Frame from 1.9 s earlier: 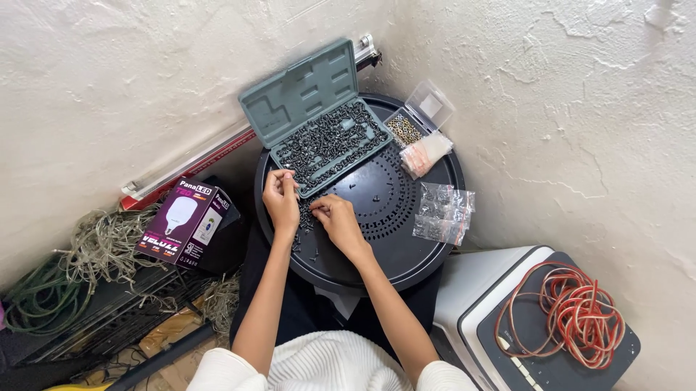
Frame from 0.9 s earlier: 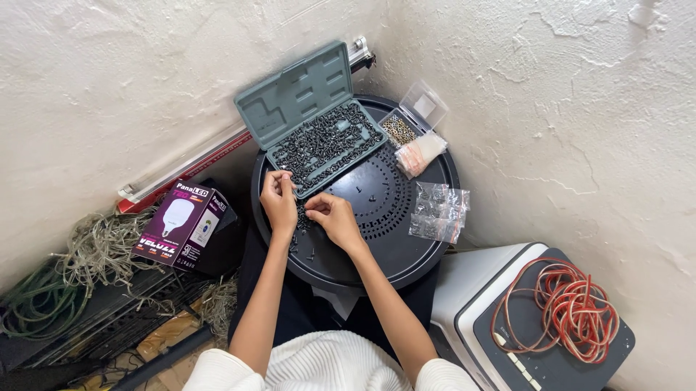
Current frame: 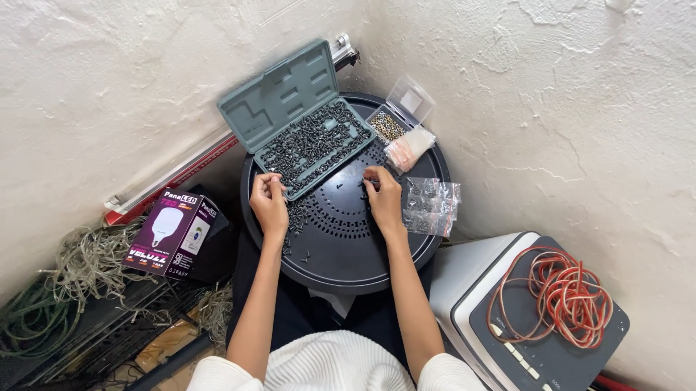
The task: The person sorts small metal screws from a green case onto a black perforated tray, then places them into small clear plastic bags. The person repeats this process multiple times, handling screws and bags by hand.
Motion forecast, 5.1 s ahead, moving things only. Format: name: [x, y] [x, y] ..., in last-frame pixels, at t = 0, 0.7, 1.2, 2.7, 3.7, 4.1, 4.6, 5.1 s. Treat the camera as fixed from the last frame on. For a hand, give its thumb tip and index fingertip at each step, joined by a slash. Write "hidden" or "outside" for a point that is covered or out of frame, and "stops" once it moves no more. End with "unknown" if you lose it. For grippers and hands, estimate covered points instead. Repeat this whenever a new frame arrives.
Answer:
left hand: [274, 179]/[280, 178] [275, 179]/[281, 178] [275, 179]/[281, 178] [275, 180]/[281, 179] [275, 181]/[281, 179] [274, 181]/[280, 180] [273, 181]/[278, 181] [286, 196]/[291, 199]
right hand: [365, 181]/[364, 169] [374, 186]/[375, 178] [370, 185]/[371, 179] [299, 222]/[297, 225] [359, 186]/[357, 182] [359, 182]/[355, 178] [302, 216]/[301, 202] [296, 236]/[298, 228]

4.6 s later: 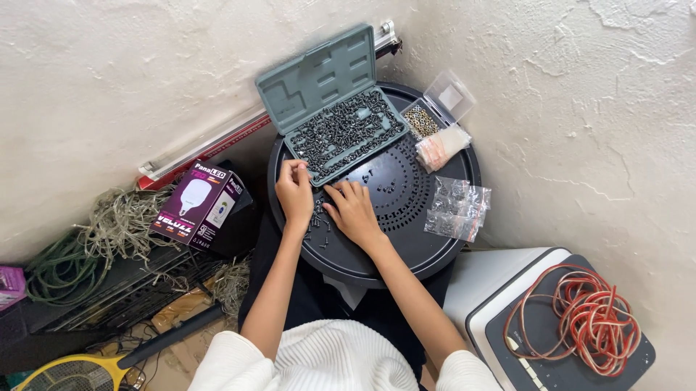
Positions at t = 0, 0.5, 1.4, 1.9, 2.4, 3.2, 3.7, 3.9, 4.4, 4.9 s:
left hand: [301, 165]/[306, 165] [312, 181]/[317, 184] [316, 199]/[310, 199] [306, 185]/[306, 187] [312, 187]/[313, 187] [316, 192]/[314, 194] [334, 189]/[335, 189] [360, 191]/[361, 190] [366, 186]/[376, 175] [371, 186]/[384, 174]
right hand: [325, 203]/[326, 189] [317, 222]/[320, 214] [321, 209]/[317, 207] [322, 207]/[319, 205] [332, 196]/[329, 193] [330, 207]/[332, 209] [365, 183]/[366, 185] [384, 176]/[384, 177] [409, 180]/[412, 171] [403, 180]/[400, 169]

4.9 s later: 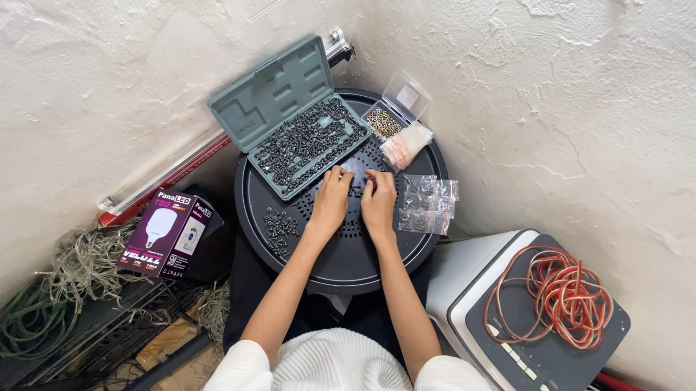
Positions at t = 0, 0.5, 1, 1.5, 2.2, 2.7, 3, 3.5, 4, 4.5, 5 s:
small clear plastic bag: hidden hidden [416, 139] [377, 161] [346, 159] [351, 173] [353, 170] [353, 167] [358, 165] [365, 160] [356, 159]
left hand: [341, 191]/[352, 177] [405, 149]/[395, 131] [412, 138]/[404, 135] [362, 162]/[353, 160] [344, 167]/[341, 165] [350, 172]/[343, 171] [354, 172]/[347, 174] [356, 172]/[347, 174] [361, 172]/[353, 177] [360, 171]/[354, 173] [346, 164]/[346, 166]
right hand: [371, 181]/[367, 170] [406, 170]/[416, 155] [408, 168]/[420, 155] [388, 171]/[410, 152] [343, 178]/[345, 172] [351, 176]/[346, 172] [353, 175]/[351, 176] [357, 175]/[358, 179] [364, 174]/[368, 190] [363, 174]/[371, 192] [352, 172]/[357, 178]

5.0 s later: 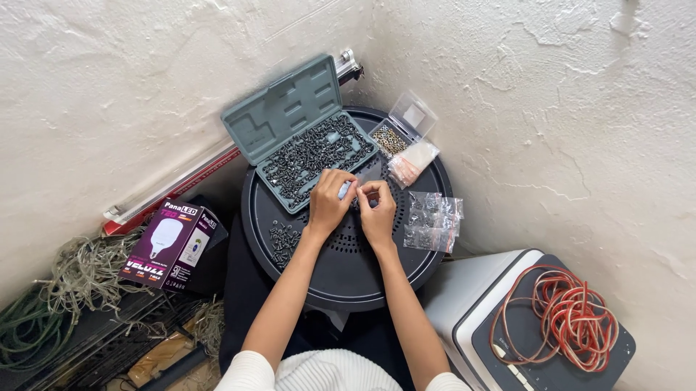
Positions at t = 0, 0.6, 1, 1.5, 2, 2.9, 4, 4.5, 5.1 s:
small clear plastic bag: [364, 175] [358, 171] [353, 167] [358, 174] [363, 171] [365, 176] [364, 182] [363, 184] [332, 178]
left hand: [355, 180]/[354, 182] [350, 181]/[347, 187] [349, 179]/[345, 190] [336, 176]/[338, 171] [319, 170]/[324, 165] [355, 182]/[348, 166] [363, 192]/[367, 170] [366, 189]/[365, 171] [323, 163]/[339, 157]
right hand: [360, 188]/[365, 193] [366, 182]/[363, 185] [365, 184]/[357, 182] [362, 188]/[358, 180] [371, 185]/[368, 180] [374, 184]/[369, 182] [369, 189]/[361, 192] [374, 191]/[376, 181] [375, 197]/[377, 190]

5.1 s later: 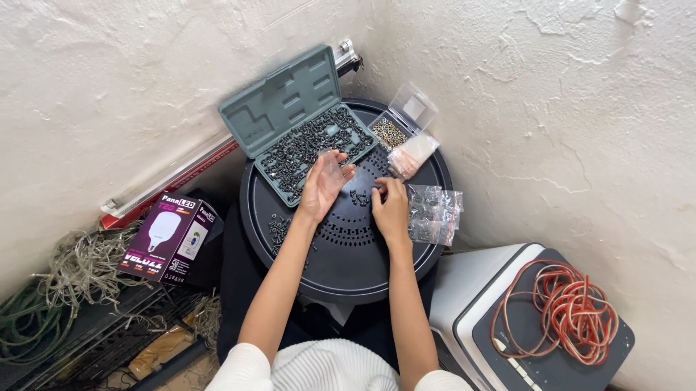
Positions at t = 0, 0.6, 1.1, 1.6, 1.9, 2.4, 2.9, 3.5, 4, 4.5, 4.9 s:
small clear plastic bag: [331, 172] [338, 176] [354, 192] [337, 181] [335, 178] [350, 190] [350, 190] [331, 178] [331, 176] [335, 181] [347, 193]
left hand: [321, 156]/[338, 150] [327, 161]/[349, 158] [363, 189]/[378, 192] [326, 160]/[356, 167] [319, 158]/[354, 165] [349, 175]/[371, 180] [347, 176]/[371, 180] [318, 161]/[350, 161] [318, 160]/[349, 160] [325, 162]/[353, 162] [349, 179]/[368, 184]
right hand: [375, 191]/[376, 184] [372, 193]/[373, 193] [379, 180]/[375, 174] [366, 191]/[366, 187] [365, 195]/[364, 190] [380, 176]/[383, 175] [385, 174]/[384, 172] [351, 193]/[354, 186] [350, 192]/[352, 190] [361, 181]/[364, 178] [367, 177]/[375, 177]

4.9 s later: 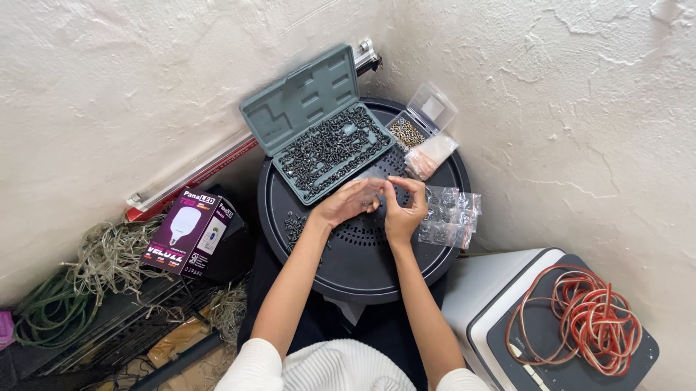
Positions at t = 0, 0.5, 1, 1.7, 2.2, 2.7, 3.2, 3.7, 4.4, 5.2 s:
small clear plastic bag: [364, 194] [352, 180] [348, 175] [367, 188] [368, 190] [324, 169] [344, 174] [349, 177] [365, 190] [346, 186]
left hand: [366, 180]/[386, 186] [345, 162]/[373, 166] [336, 157]/[366, 159] [361, 173]/[385, 181] [364, 176]/[386, 184] [306, 155]/[334, 151] [331, 155]/[361, 157] [338, 157]/[367, 161] [361, 170]/[383, 182] [336, 166]/[364, 172]
right hand: [384, 179]/[393, 178] [377, 189]/[382, 176] [364, 201]/[366, 195] [395, 181]/[393, 184] [403, 185]/[397, 177] [374, 191]/[373, 187] [367, 197]/[366, 191] [367, 193]/[368, 194] [397, 180]/[392, 174] [399, 191]/[390, 189]

